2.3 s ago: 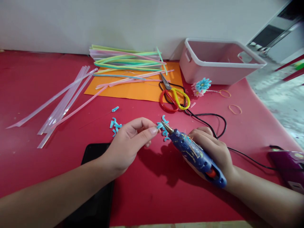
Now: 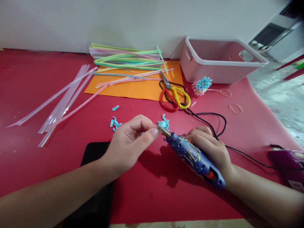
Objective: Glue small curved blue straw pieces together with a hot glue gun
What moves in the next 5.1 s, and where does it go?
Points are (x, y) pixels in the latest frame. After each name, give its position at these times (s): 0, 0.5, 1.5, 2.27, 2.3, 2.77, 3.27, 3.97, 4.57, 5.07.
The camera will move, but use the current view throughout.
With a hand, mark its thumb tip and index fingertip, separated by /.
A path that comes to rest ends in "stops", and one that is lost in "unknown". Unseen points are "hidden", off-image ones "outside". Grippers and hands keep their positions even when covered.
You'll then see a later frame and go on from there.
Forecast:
blue hot glue gun: (193, 158) (196, 151) (193, 153) (192, 158) (192, 158) (208, 154) (218, 142) (205, 141) (208, 142) (220, 131)
small curved blue straw piece: (159, 127) (160, 125) (160, 125) (160, 126) (160, 126) (164, 130) (167, 131) (164, 127) (164, 126) (162, 123)
left hand: (158, 128)/(154, 139) (160, 128)/(157, 131) (157, 128)/(154, 134) (159, 129)/(158, 136) (159, 130)/(158, 136) (162, 132)/(161, 135) (164, 135)/(165, 136) (162, 132)/(160, 133) (162, 131)/(160, 130) (163, 128)/(159, 128)
right hand: (185, 153)/(183, 150) (185, 147)/(186, 146) (186, 147)/(187, 149) (187, 151)/(182, 150) (187, 151)/(183, 150) (185, 151)/(192, 153) (195, 161)/(188, 157) (194, 171)/(186, 166) (188, 166)/(187, 167) (192, 144)/(191, 148)

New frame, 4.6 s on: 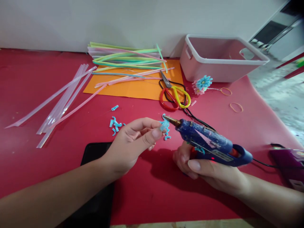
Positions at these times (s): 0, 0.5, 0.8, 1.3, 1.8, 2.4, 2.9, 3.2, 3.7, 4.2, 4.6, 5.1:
blue hot glue gun: (209, 142) (221, 131) (210, 134) (205, 148) (203, 150) (209, 146) (216, 142) (219, 140) (222, 150) (198, 151) (196, 153) (196, 155)
small curved blue straw piece: (164, 126) (162, 123) (163, 123) (163, 124) (162, 125) (161, 125) (177, 153) (178, 151) (169, 134) (158, 121) (158, 124) (159, 125)
left hand: (162, 131)/(160, 130) (163, 128)/(159, 128) (165, 128)/(160, 129) (164, 128)/(161, 129) (162, 128)/(159, 131) (159, 131)/(156, 136) (169, 156)/(168, 162) (169, 155)/(171, 158) (166, 137)/(164, 142) (156, 124)/(155, 128) (158, 125)/(155, 131) (159, 128)/(156, 134)
right hand: (189, 166)/(187, 167) (192, 144)/(191, 148) (183, 142)/(186, 148) (182, 147)/(189, 150) (184, 150)/(188, 148) unknown

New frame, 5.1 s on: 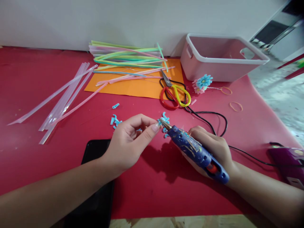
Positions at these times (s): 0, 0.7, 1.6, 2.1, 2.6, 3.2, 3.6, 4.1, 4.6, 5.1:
blue hot glue gun: (196, 152) (194, 153) (193, 154) (201, 155) (201, 150) (200, 151) (197, 153) (192, 156) (205, 153) (204, 153)
right hand: (181, 149)/(189, 150) (182, 150)/(187, 150) (185, 150)/(185, 149) (184, 146)/(189, 150) (184, 145)/(189, 146) (184, 147)/(187, 146) (186, 148)/(189, 151) (186, 149)/(185, 150) (185, 144)/(192, 149) (184, 146)/(191, 148)

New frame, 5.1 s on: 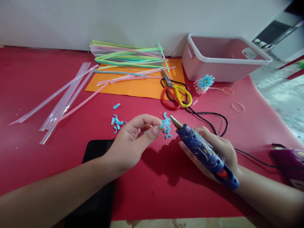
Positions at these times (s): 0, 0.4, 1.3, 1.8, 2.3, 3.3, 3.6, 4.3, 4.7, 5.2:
blue hot glue gun: (205, 154) (204, 155) (205, 157) (202, 157) (201, 156) (199, 154) (197, 153) (199, 153) (197, 155) (211, 146)
small curved blue straw piece: (164, 125) (166, 127) (168, 129) (166, 129) (164, 126) (163, 125) (164, 127) (162, 125) (163, 126) (181, 150)
left hand: (163, 128)/(162, 128) (163, 129)/(161, 131) (167, 131)/(163, 135) (164, 132)/(161, 136) (160, 129)/(157, 133) (159, 129)/(157, 133) (162, 129)/(158, 137) (159, 127)/(159, 132) (162, 127)/(157, 134) (170, 155)/(171, 161)
right hand: (185, 147)/(192, 149) (185, 148)/(191, 149) (188, 149)/(192, 152) stops

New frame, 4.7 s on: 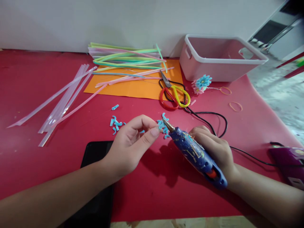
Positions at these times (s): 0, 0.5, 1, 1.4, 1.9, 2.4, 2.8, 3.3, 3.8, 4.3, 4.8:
blue hot glue gun: (196, 155) (209, 146) (225, 136) (226, 142) (221, 135) (193, 153) (193, 150) (194, 148) (196, 150) (194, 153) (196, 149)
small curved blue straw piece: (161, 127) (179, 151) (177, 151) (179, 150) (165, 130) (159, 124) stops
left hand: (160, 128)/(155, 134) (169, 155)/(169, 162) (173, 150)/(173, 158) (185, 152)/(174, 161) (165, 133)/(160, 138) (156, 127)/(154, 134) (158, 130)/(155, 134) (157, 127)/(156, 134) stops

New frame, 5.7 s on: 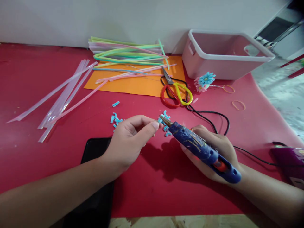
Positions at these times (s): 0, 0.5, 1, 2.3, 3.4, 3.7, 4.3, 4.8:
blue hot glue gun: (200, 149) (198, 151) (226, 133) (213, 121) (225, 109) (224, 110) (221, 109) (221, 110)
small curved blue straw piece: (160, 120) (159, 121) (179, 155) (183, 153) (187, 164) (187, 165) (135, 127) (124, 123)
left hand: (158, 123)/(157, 132) (157, 124)/(156, 132) (177, 155)/(171, 159) (178, 157)/(178, 162) (179, 161)/(177, 158) (182, 161)/(178, 160) (134, 126)/(133, 126) (113, 114)/(124, 113)
right hand: (184, 150)/(189, 148) (184, 151)/(189, 152) (185, 152)/(187, 141) (184, 142)/(184, 137) (194, 119)/(199, 117) (195, 125)/(199, 119) (198, 130)/(199, 118) (198, 129)/(200, 120)

